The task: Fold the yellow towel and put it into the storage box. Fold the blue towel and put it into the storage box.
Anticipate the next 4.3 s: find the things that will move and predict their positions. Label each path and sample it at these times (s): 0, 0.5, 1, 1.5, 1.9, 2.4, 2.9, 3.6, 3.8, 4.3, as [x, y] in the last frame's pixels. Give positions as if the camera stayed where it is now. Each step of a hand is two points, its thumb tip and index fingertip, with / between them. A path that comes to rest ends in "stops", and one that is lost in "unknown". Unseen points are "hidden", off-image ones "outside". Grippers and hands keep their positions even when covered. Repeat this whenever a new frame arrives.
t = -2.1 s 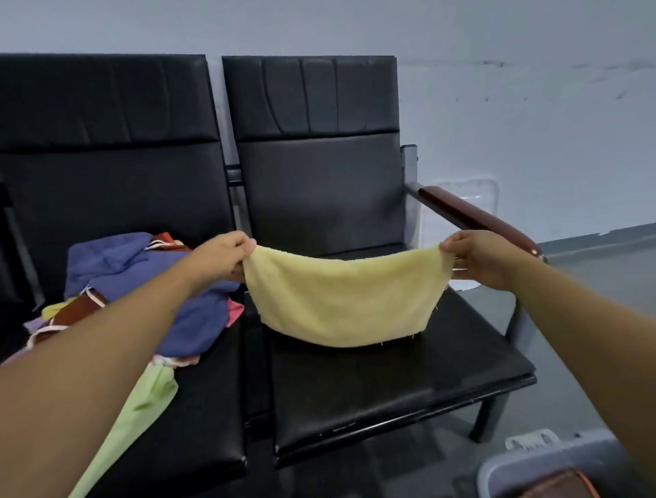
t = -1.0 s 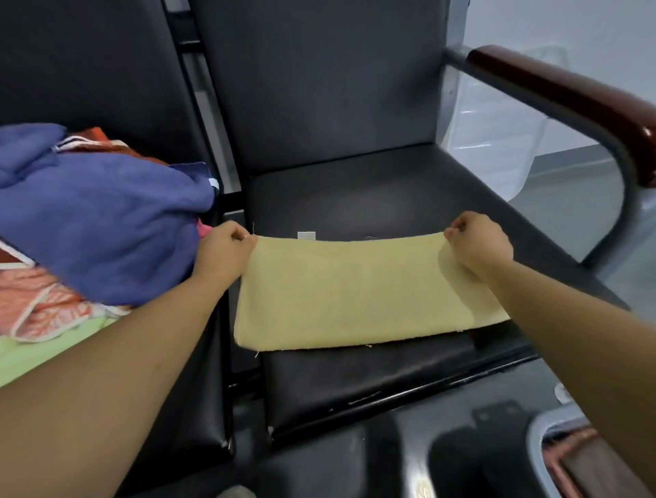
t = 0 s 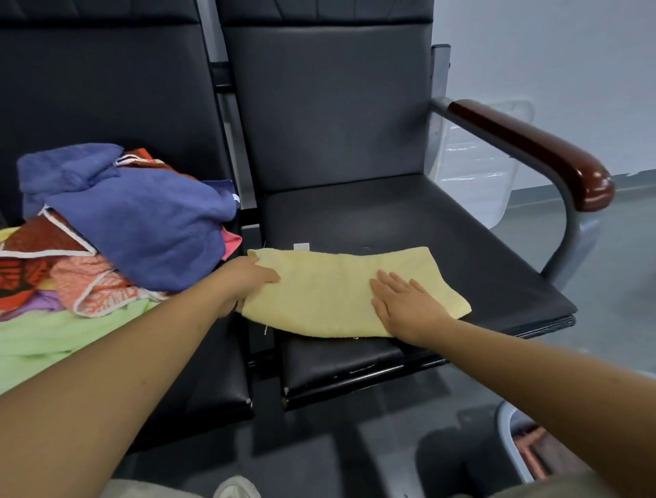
pale yellow towel: [346, 294] [323, 300] [340, 303] [345, 303] [373, 276] [529, 265] outside outside outside outside
left hand: [279, 274]/[264, 264] [333, 249]/[329, 239] [313, 284]/[309, 285] [324, 279]/[311, 295] [366, 247]/[378, 248] [504, 237]/[532, 235] outside outside outside [527, 281]/[535, 291]
right hand: [376, 297]/[372, 277] [330, 295]/[325, 297] [365, 274]/[364, 282] [365, 291]/[378, 290] [397, 277]/[382, 277] [565, 255]/[524, 261] outside outside outside [624, 321]/[615, 341]

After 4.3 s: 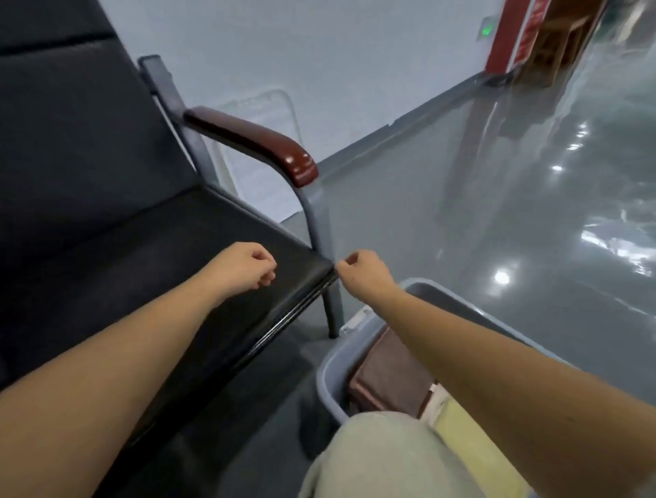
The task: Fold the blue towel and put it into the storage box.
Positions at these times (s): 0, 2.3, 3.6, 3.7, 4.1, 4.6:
blue towel: hidden outside [23, 411] [38, 408] [31, 309] [85, 316]
left hand: [269, 266]/[276, 272] outside outside outside outside outside
right hand: [340, 265]/[345, 281] outside [115, 310]/[129, 305] [126, 299]/[139, 302] [121, 213]/[109, 220] [174, 276]/[178, 279]

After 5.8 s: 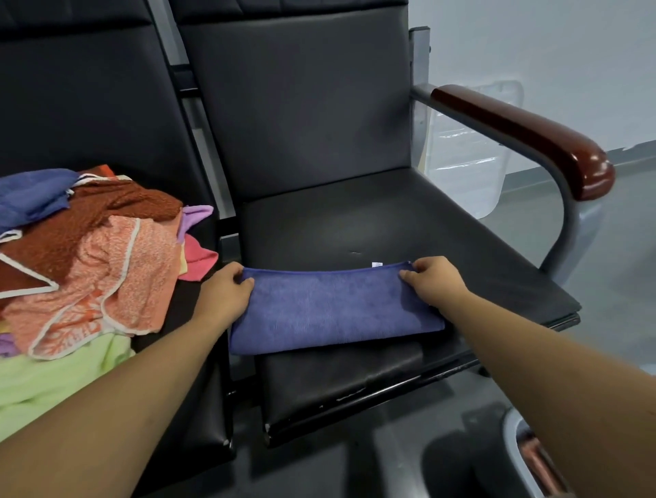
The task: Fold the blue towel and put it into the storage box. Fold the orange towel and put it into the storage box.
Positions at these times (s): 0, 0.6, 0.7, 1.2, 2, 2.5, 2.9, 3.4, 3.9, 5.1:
blue towel: [333, 308] [331, 306] [332, 305] [331, 304] [321, 332] [306, 338] [309, 297] [626, 319] outside outside
left hand: [249, 277]/[248, 279] [256, 288]/[237, 292] [267, 297]/[250, 306] [272, 312]/[262, 308] [328, 355]/[306, 299] [302, 322]/[263, 291] [287, 269]/[289, 261] [546, 287]/[547, 278] outside [529, 313]/[540, 323]
right hand: [404, 272]/[412, 286] [411, 267]/[420, 270] [405, 271]/[412, 263] [346, 312]/[343, 287] [337, 314]/[342, 311] [345, 317]/[353, 306] [339, 266]/[341, 284] [639, 284]/[638, 311] outside outside

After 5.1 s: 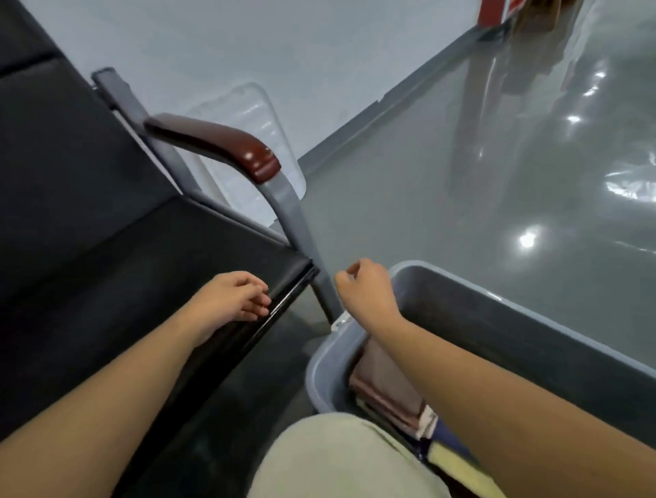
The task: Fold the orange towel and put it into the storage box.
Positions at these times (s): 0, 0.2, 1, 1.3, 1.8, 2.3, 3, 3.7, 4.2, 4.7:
dark orange towel with white edges: outside outside outside outside outside outside outside [1, 435] outside outside
left hand: [257, 291]/[265, 294] [99, 321]/[110, 322] outside outside outside outside outside outside outside outside
right hand: [341, 276]/[347, 287] [199, 269]/[216, 277] outside outside outside outside outside [88, 319]/[101, 313] outside [17, 288]/[19, 295]

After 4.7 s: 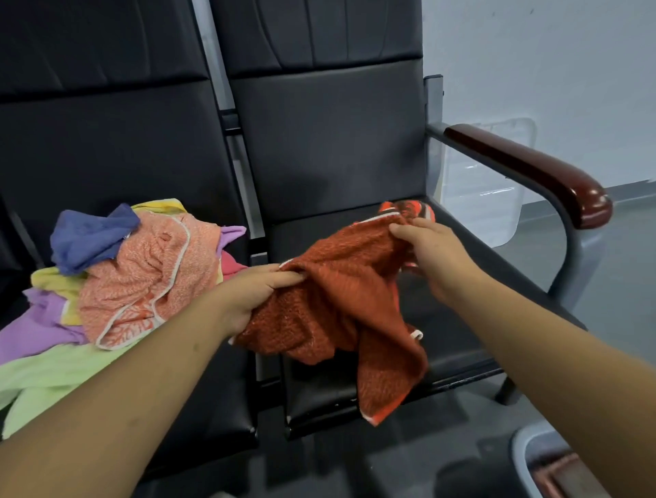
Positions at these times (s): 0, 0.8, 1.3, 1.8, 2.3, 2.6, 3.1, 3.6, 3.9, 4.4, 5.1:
dark orange towel with white edges: [343, 298] [347, 312] [349, 342] [379, 300] [384, 324] [379, 328] [386, 327] [372, 278] [367, 184] [373, 221] [367, 212]
left hand: [309, 280]/[315, 277] [276, 271]/[286, 263] [290, 345]/[296, 337] [293, 241]/[294, 239] [332, 294]/[325, 294] [310, 298]/[325, 290] [294, 292]/[311, 277] [295, 184]/[293, 199] [244, 107]/[266, 108] [254, 148]/[271, 118] [265, 113]/[270, 113]
right hand: [388, 227]/[386, 233] [407, 214]/[390, 225] [385, 283]/[374, 278] [410, 207]/[411, 208] [414, 284]/[424, 278] [420, 285]/[426, 283] [418, 282]/[424, 280] [452, 179]/[440, 179] [501, 75]/[494, 71] [493, 121]/[466, 115] [491, 120]/[485, 118]

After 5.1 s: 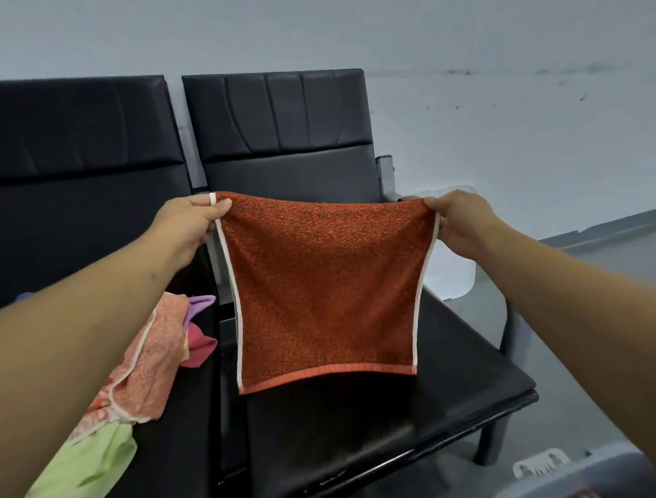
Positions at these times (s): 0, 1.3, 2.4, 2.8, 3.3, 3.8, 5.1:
dark orange towel with white edges: [328, 285] [329, 393] [311, 388] [318, 389] [316, 393] [326, 431] [451, 363]
left hand: [232, 204]/[236, 205] [226, 390]/[237, 388] [228, 366]/[225, 363] [259, 392]/[244, 393] [266, 366]/[266, 362] [334, 373]/[331, 364] [412, 340]/[419, 338]
right hand: [426, 206]/[421, 203] [423, 364]/[421, 367] [380, 342]/[390, 325] [339, 388]/[344, 363] [334, 406]/[320, 380] [349, 362]/[344, 381] [488, 351]/[487, 337]

